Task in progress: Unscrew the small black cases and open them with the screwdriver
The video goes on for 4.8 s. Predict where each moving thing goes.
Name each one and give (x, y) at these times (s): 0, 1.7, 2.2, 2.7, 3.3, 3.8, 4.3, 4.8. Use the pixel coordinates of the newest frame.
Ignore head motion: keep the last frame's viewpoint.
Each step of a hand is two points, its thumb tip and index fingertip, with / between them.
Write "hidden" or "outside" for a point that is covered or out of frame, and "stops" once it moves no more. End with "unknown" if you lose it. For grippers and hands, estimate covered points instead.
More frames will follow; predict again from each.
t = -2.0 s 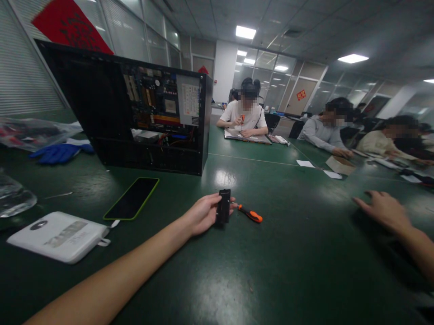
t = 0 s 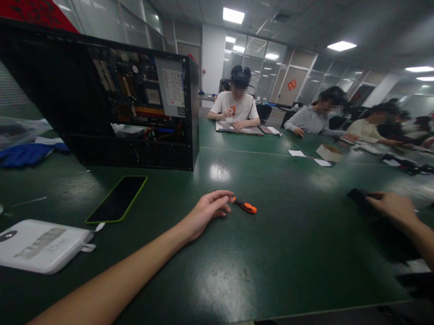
small black case with green circuit board: hidden (380, 227) (380, 227) (344, 220) (220, 207) (229, 207) (240, 216) (238, 214)
orange and black screwdriver: (242, 205) (242, 205) (242, 205) (242, 205) (242, 203) (242, 202) (257, 187) (259, 191)
left hand: (231, 198)/(234, 195) (235, 204)/(236, 206) (225, 193)/(227, 197) (225, 195)/(228, 198) (229, 208)/(229, 199) (231, 218)/(232, 205) (239, 226)/(239, 211) (242, 224)/(242, 212)

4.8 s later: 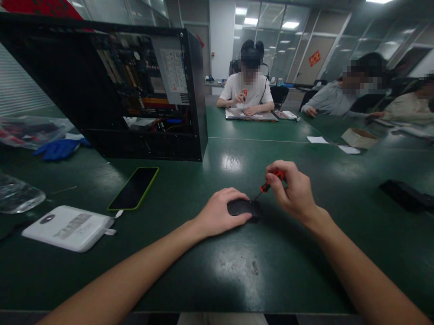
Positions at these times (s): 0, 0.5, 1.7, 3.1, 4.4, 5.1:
orange and black screwdriver: (269, 183) (272, 181) (279, 179) (279, 191) (270, 185) (272, 181)
right hand: (270, 174)/(271, 171) (276, 171)/(278, 168) (285, 170)/(283, 160) (274, 182)/(280, 161) (265, 192)/(280, 163) (264, 187)/(280, 160)

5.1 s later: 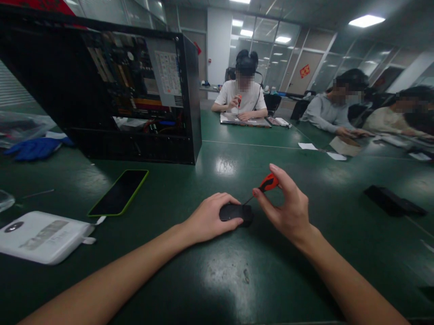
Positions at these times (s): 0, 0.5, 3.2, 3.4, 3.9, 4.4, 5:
orange and black screwdriver: (264, 187) (268, 189) (259, 199) (257, 197) (254, 196) (244, 183) (250, 192)
right hand: (257, 193)/(272, 167) (259, 197)/(292, 165) (251, 209)/(269, 177) (250, 209)/(268, 177) (245, 204)/(246, 175) (237, 191)/(238, 160) (246, 198)/(247, 166)

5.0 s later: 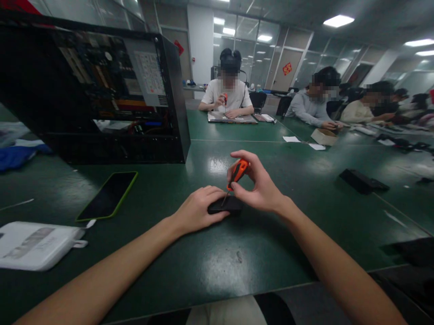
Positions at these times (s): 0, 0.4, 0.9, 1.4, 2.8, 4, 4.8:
small black case with green circuit board: (225, 207) (225, 205) (226, 205) (226, 203) (221, 207) (218, 201) (216, 199)
orange and black screwdriver: (235, 179) (235, 175) (236, 177) (241, 177) (259, 177) (260, 194) (258, 192)
left hand: (227, 213)/(229, 198) (228, 213)/(230, 198) (229, 212)/(229, 199) (229, 211)/(230, 198) (228, 213)/(229, 201) (224, 206)/(224, 194) (222, 203)/(222, 192)
right hand: (232, 186)/(230, 155) (229, 183)/(229, 153) (230, 185)/(230, 148) (231, 181)/(237, 170) (256, 176)/(260, 172) (251, 203)/(260, 206) (248, 203)/(260, 203)

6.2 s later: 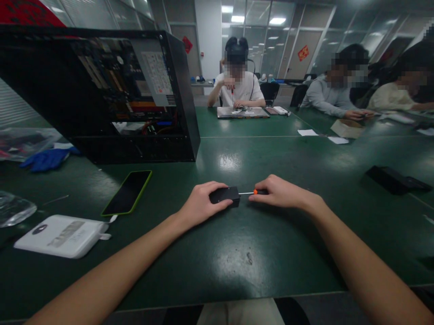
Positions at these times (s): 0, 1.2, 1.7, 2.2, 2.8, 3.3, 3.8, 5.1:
orange and black screwdriver: (260, 192) (258, 193) (248, 198) (251, 198) (253, 198) (263, 194) (246, 201) (248, 199)
left hand: (231, 202)/(229, 189) (229, 201)/(228, 189) (229, 201)/(228, 188) (226, 205)/(228, 190) (229, 207)/(231, 190) (229, 205)/(229, 187) (229, 205)/(229, 186) (219, 184)/(221, 179)
right hand: (248, 201)/(260, 203) (246, 201)/(256, 204) (237, 206)/(243, 208) (241, 207)/(251, 205) (240, 208)/(250, 206) (252, 203)/(266, 201) (237, 209)/(248, 207) (238, 206)/(249, 204)

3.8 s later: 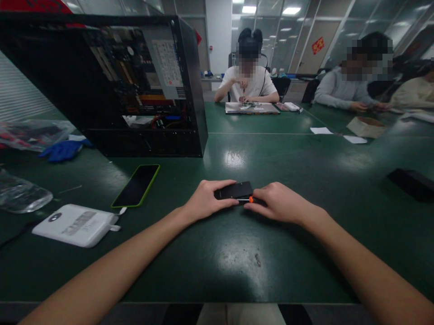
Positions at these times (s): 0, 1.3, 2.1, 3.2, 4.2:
orange and black screwdriver: (256, 200) (257, 197) (252, 183) (242, 173) (242, 173)
left hand: (238, 203)/(238, 184) (228, 181)/(230, 175) (217, 176)/(220, 176) (216, 178)/(220, 177) (219, 178)/(223, 178)
right hand: (246, 207)/(257, 206) (247, 204)/(258, 203) (256, 187)/(254, 185) (242, 204)/(236, 189) unknown

